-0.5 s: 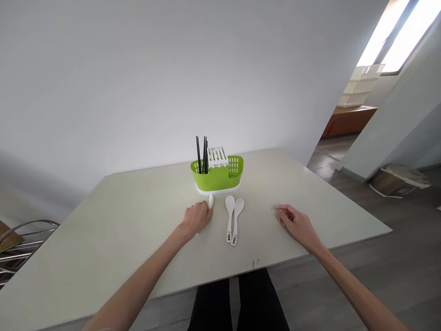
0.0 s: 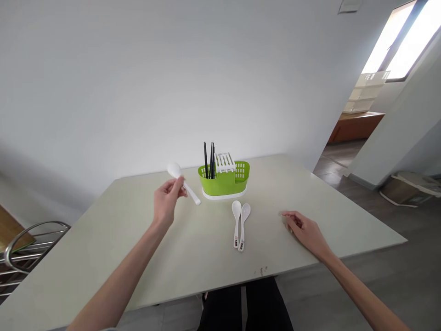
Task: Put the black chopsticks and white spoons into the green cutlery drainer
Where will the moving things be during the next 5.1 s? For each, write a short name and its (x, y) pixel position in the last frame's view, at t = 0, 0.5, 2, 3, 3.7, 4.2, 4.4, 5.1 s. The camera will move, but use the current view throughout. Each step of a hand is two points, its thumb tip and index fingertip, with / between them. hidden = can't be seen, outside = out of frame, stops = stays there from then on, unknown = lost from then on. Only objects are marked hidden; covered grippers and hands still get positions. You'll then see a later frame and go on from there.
white plastic spoon: (184, 184) (195, 163) (203, 170) stops
white plastic spoon: (236, 222) (236, 222) (236, 222) (236, 222) (202, 194) (201, 164) (203, 168) (200, 170)
left hand: (183, 177)/(185, 184) (200, 159)/(196, 164) (237, 208)/(232, 203) (231, 199)/(229, 206) (203, 174)/(199, 178) (198, 154)/(193, 156) (206, 165)/(202, 164) (201, 171)/(199, 166)

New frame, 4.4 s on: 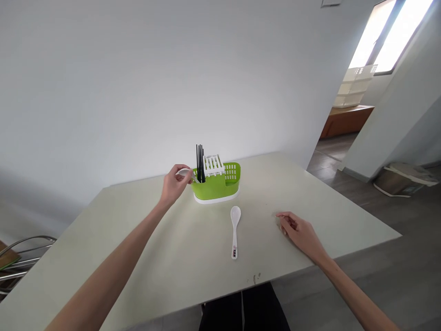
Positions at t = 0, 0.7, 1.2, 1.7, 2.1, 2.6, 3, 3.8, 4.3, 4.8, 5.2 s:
white plastic spoon: (235, 231) (235, 231) (235, 231) (235, 231) (213, 228) (185, 174) (183, 182) (176, 183) stops
left hand: (193, 172)/(189, 170) (189, 177)/(187, 172) (187, 175)/(182, 169) (177, 215)/(178, 216) (172, 218)/(176, 220) (173, 220)/(177, 222) stops
right hand: (279, 218)/(276, 219) (280, 219)/(277, 220) (278, 220)/(276, 220) (241, 215)/(244, 215) (214, 205)/(224, 214) (194, 160)/(200, 164) (192, 177)/(194, 182) (207, 184)/(205, 167) (193, 181)/(186, 173) (194, 189)/(188, 184) (200, 185)/(197, 172)

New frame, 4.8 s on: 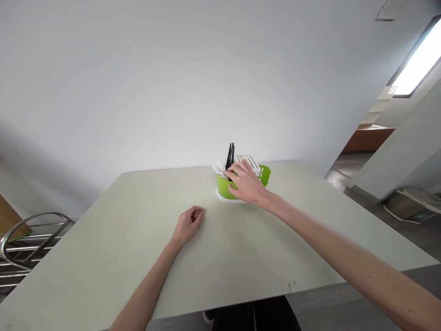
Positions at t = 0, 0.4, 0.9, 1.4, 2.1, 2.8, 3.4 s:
green cutlery drainer: (242, 183) (242, 183) (246, 181) (261, 177) (273, 174) (275, 170) (275, 170)
right hand: (228, 183)/(222, 176) (235, 179)/(231, 166) (244, 177)/(241, 163) (262, 172)/(261, 161) (277, 169)/(277, 155) (247, 228)/(249, 213) (249, 225)/(249, 211)

